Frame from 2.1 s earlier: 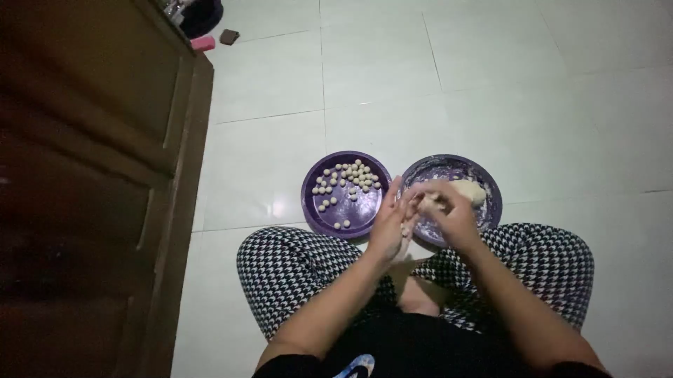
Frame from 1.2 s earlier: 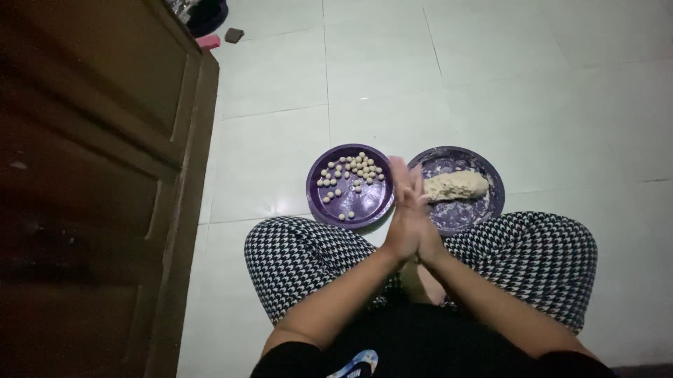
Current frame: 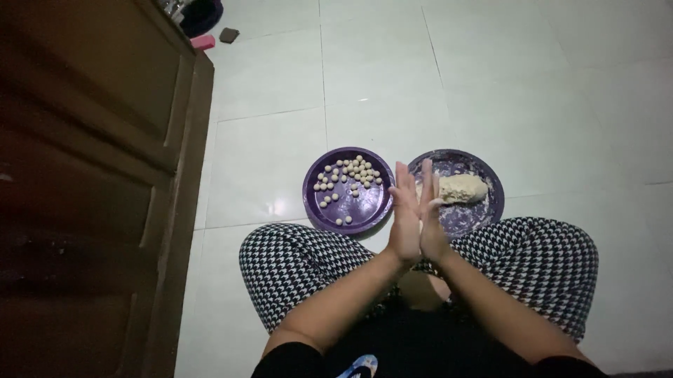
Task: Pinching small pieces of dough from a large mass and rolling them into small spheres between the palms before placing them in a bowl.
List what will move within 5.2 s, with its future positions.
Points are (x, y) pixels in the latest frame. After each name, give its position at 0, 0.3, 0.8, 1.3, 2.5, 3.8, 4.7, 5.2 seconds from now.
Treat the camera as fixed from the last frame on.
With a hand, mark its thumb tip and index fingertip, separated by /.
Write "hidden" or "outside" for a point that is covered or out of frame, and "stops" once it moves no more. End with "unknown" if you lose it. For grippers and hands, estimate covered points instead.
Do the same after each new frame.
left hand: (386, 186)/(393, 164) (408, 190)/(407, 164) (432, 202)/(404, 172) (417, 203)/(414, 165) (383, 178)/(390, 156) (380, 172)/(389, 153) (391, 187)/(409, 164) (387, 184)/(392, 159)
right hand: (447, 213)/(428, 154) (462, 199)/(444, 145) (474, 172)/(460, 133) (468, 189)/(457, 145) (413, 214)/(421, 193) (439, 211)/(428, 152) (453, 201)/(442, 139) (469, 169)/(452, 126)

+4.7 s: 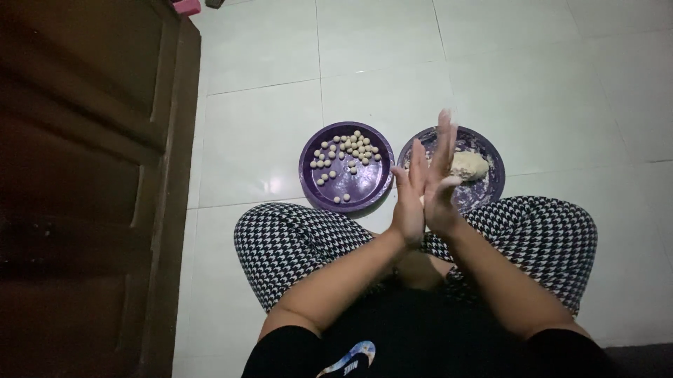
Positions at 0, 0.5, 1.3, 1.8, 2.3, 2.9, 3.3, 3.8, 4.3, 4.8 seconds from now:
small dough ball: (423, 200) (419, 197) hidden hidden (416, 204) (426, 199) (395, 208) (384, 163) stops
left hand: (390, 166)/(409, 142) (387, 164)/(392, 137) (374, 168)/(383, 122) (378, 164)/(387, 129) (375, 163)/(388, 128) (390, 170)/(394, 144) (370, 183)/(386, 188) (339, 163)/(341, 165) (422, 185)/(422, 176) (419, 178)/(419, 172)
right hand: (456, 182)/(447, 116) (475, 148)/(457, 102) (466, 169)/(444, 118) (472, 172)/(450, 109) (458, 180)/(441, 128) (453, 158)/(438, 117) (424, 169)/(411, 156) (438, 163)/(432, 159) (433, 187)/(433, 176) (429, 186)/(425, 170)

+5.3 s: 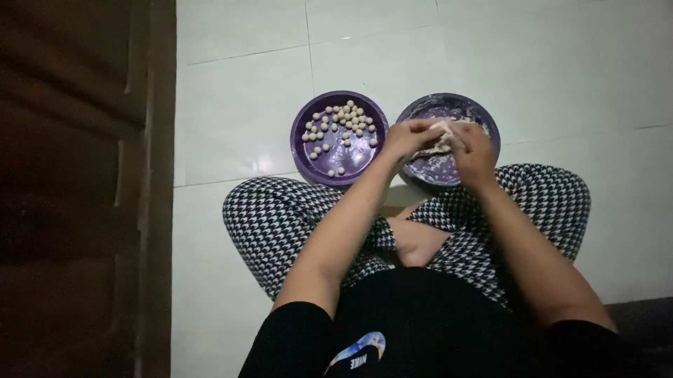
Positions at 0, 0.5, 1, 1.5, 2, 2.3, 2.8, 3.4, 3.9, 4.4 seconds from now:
small dough ball: (442, 129) (471, 86) (466, 79) (459, 108) (442, 101) (439, 98) (434, 105) (418, 119) (432, 135) (441, 126)
left hand: (450, 133)/(440, 127) (479, 84)/(474, 83) (462, 85)/(466, 78) (462, 117)/(459, 109) (446, 103)/(446, 102) (439, 99)/(436, 96) (436, 109)/(430, 110) (422, 123)/(419, 115) (425, 133)/(422, 134) (414, 131)/(415, 123)
right hand: (450, 133)/(449, 127) (472, 85)/(476, 97) (467, 96)/(476, 90) (454, 115)/(462, 102) (446, 106)/(443, 95) (436, 99)/(441, 90) (433, 107)/(434, 98) (423, 123)/(424, 114) (427, 135)/(428, 129) (439, 130)/(445, 124)

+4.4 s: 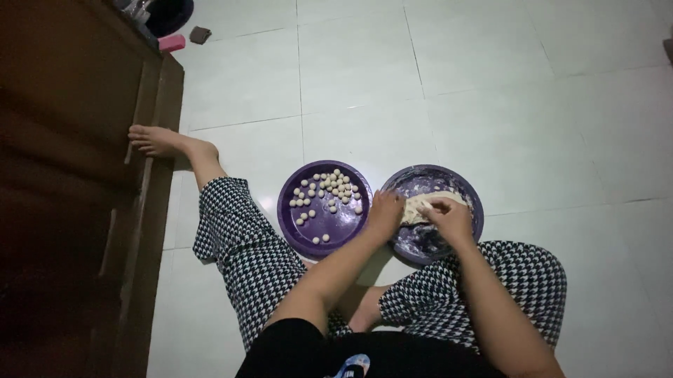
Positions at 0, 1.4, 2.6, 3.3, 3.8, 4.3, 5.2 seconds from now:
small dough ball: (426, 207) hidden hidden hidden (394, 238) (397, 230) hidden
left hand: (401, 208)/(402, 200) (393, 178)/(394, 160) (368, 184)/(375, 158) (370, 203)/(377, 167) (358, 190)/(366, 160) (352, 193)/(368, 163) (371, 221)/(373, 168)
right hand: (424, 211)/(429, 204) (425, 180)/(412, 157) (413, 213)/(402, 164) (428, 201)/(416, 161) (423, 218)/(409, 165) (421, 217)/(402, 158) (424, 202)/(406, 161)

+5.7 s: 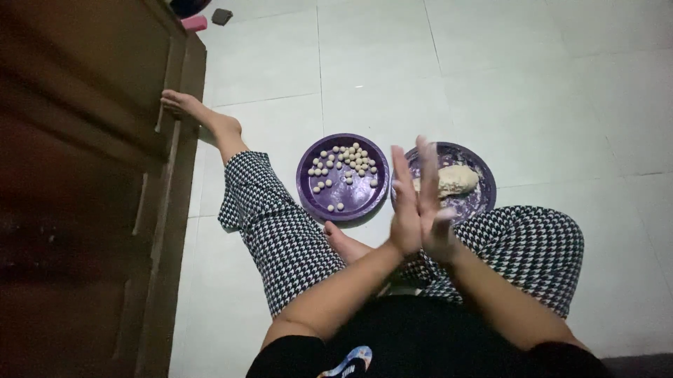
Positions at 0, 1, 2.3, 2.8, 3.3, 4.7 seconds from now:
left hand: (414, 190)/(413, 147) (392, 177)/(409, 161) (395, 184)/(396, 152) (394, 185)/(393, 144) (389, 174)/(403, 139) (384, 175)/(387, 149)
right hand: (452, 209)/(426, 141) (427, 184)/(425, 130) (446, 190)/(426, 130) (451, 187)/(431, 135) (451, 192)/(434, 139) (427, 206)/(416, 151)

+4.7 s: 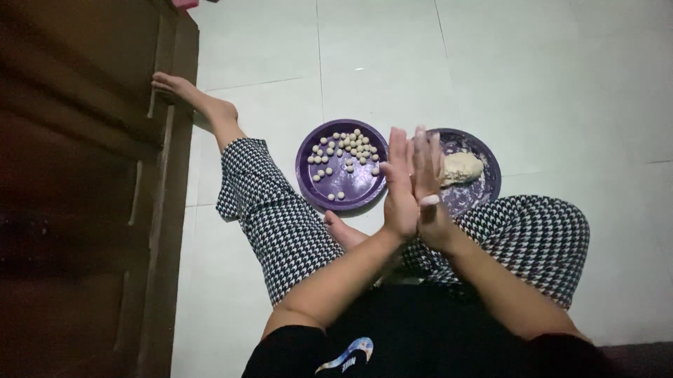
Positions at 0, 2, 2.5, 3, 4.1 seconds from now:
small dough ball: hidden (432, 204) (430, 205) (429, 204) (413, 207)
left hand: (385, 161)/(389, 135) (407, 172)/(419, 140) (391, 174)/(402, 142) (414, 172)/(418, 144) (376, 163)/(390, 140)
right hand: (429, 194)/(419, 136) (464, 186)/(452, 125) (433, 201)/(422, 130) (457, 179)/(446, 112) (440, 181)/(427, 133)

